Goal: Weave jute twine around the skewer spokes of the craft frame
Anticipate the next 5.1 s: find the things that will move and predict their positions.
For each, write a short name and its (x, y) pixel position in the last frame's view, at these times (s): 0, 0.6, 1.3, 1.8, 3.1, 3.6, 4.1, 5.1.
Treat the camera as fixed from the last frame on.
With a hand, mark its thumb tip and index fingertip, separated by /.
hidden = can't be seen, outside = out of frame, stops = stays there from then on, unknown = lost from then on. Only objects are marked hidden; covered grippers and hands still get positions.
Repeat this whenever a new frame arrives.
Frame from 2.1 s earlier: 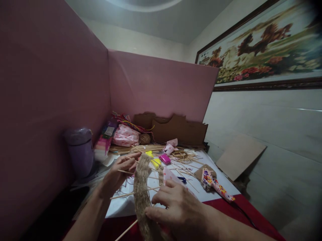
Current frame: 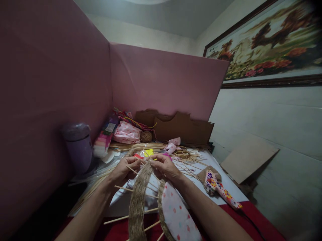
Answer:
jute and skewer craft frame with dotted fabric center: (160, 204) (163, 203) (163, 202) (164, 202) (164, 203) (165, 203) (166, 203) (167, 195)
jute twine strand: (145, 159) (143, 158) (149, 161) (149, 162) (149, 159) (144, 158) (147, 166) (146, 170)
left hand: (143, 160)/(143, 167) (138, 156)/(135, 161) (148, 171)/(149, 173) (148, 169)/(147, 173) (145, 161)/(144, 164) (140, 157)/(136, 162) (143, 173)/(142, 175) (141, 181)/(140, 183)
right hand: (151, 161)/(149, 161) (151, 163)/(150, 163) (153, 159)/(152, 162) (154, 158)/(154, 162) (154, 158)/(158, 161) (155, 158)/(158, 161) (156, 157)/(158, 160) (162, 152)/(160, 156)

